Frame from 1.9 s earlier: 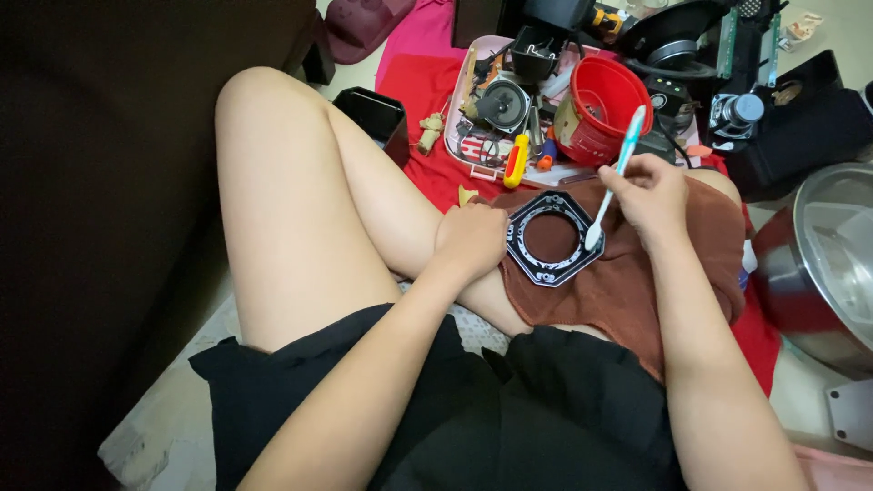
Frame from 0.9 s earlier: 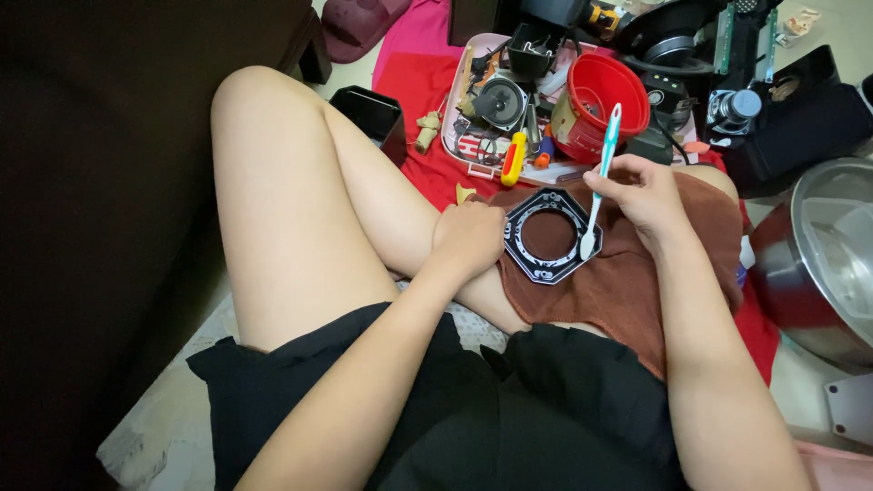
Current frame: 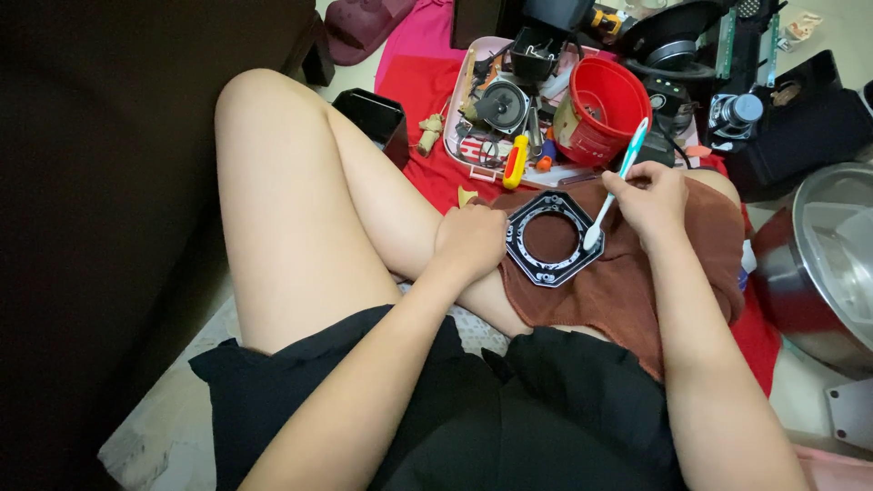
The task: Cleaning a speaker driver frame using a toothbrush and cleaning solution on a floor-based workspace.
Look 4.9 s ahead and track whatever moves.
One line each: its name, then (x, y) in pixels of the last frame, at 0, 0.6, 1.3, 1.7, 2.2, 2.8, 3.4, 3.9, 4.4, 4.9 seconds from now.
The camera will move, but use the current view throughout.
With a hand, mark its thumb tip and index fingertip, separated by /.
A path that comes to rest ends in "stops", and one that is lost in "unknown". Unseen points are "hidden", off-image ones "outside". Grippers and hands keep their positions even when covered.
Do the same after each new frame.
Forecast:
right hand: (603, 179)/(623, 182) (594, 178)/(611, 177) (604, 167)/(621, 170) (594, 174)/(609, 175) (598, 168)/(615, 172) (594, 172)/(608, 171) (590, 180)/(604, 178) (584, 185)/(596, 178) (596, 172)/(611, 175) (592, 176)/(602, 173)

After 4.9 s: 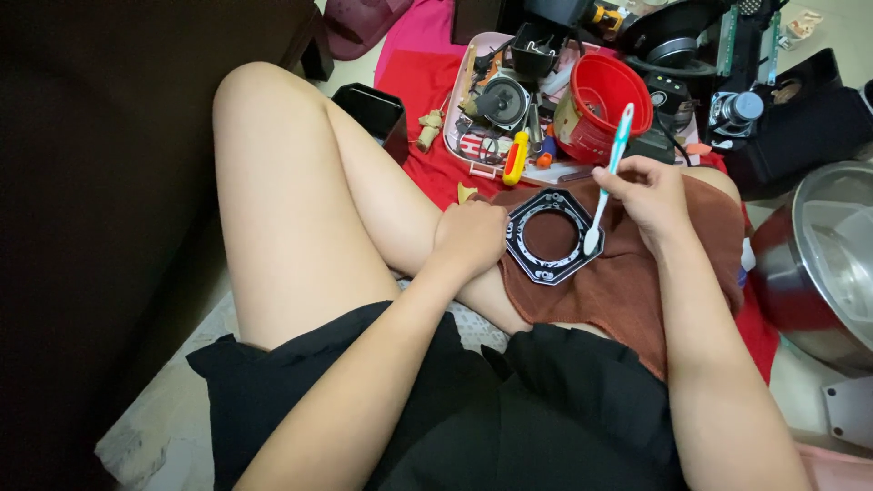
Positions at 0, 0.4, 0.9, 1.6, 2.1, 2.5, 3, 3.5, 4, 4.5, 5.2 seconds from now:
teal and white toothbrush: (610, 177) (620, 173) (608, 178) (614, 175) (607, 176) (618, 169) (622, 175) (615, 181) (625, 175) (613, 180) (626, 168)
right hand: (592, 173)/(603, 170) (603, 163)/(614, 164) (589, 174)/(600, 173) (595, 169)/(606, 168) (589, 177)/(600, 169) (599, 161)/(613, 160) (607, 167)/(634, 147) (598, 178)/(652, 127) (610, 169)/(647, 134) (595, 176)/(614, 154) (614, 161)/(633, 143)

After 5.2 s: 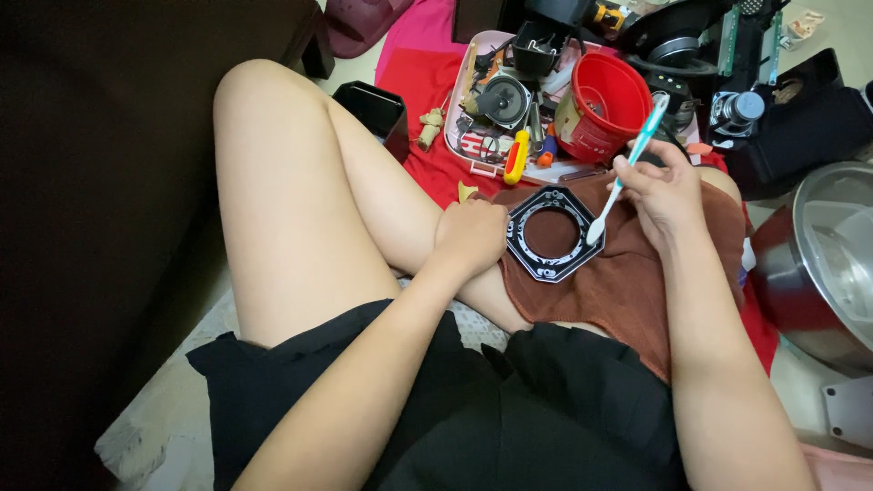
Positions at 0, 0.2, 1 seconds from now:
right hand: (616, 160)/(635, 143) (614, 159)/(632, 142) (615, 166)/(627, 160)

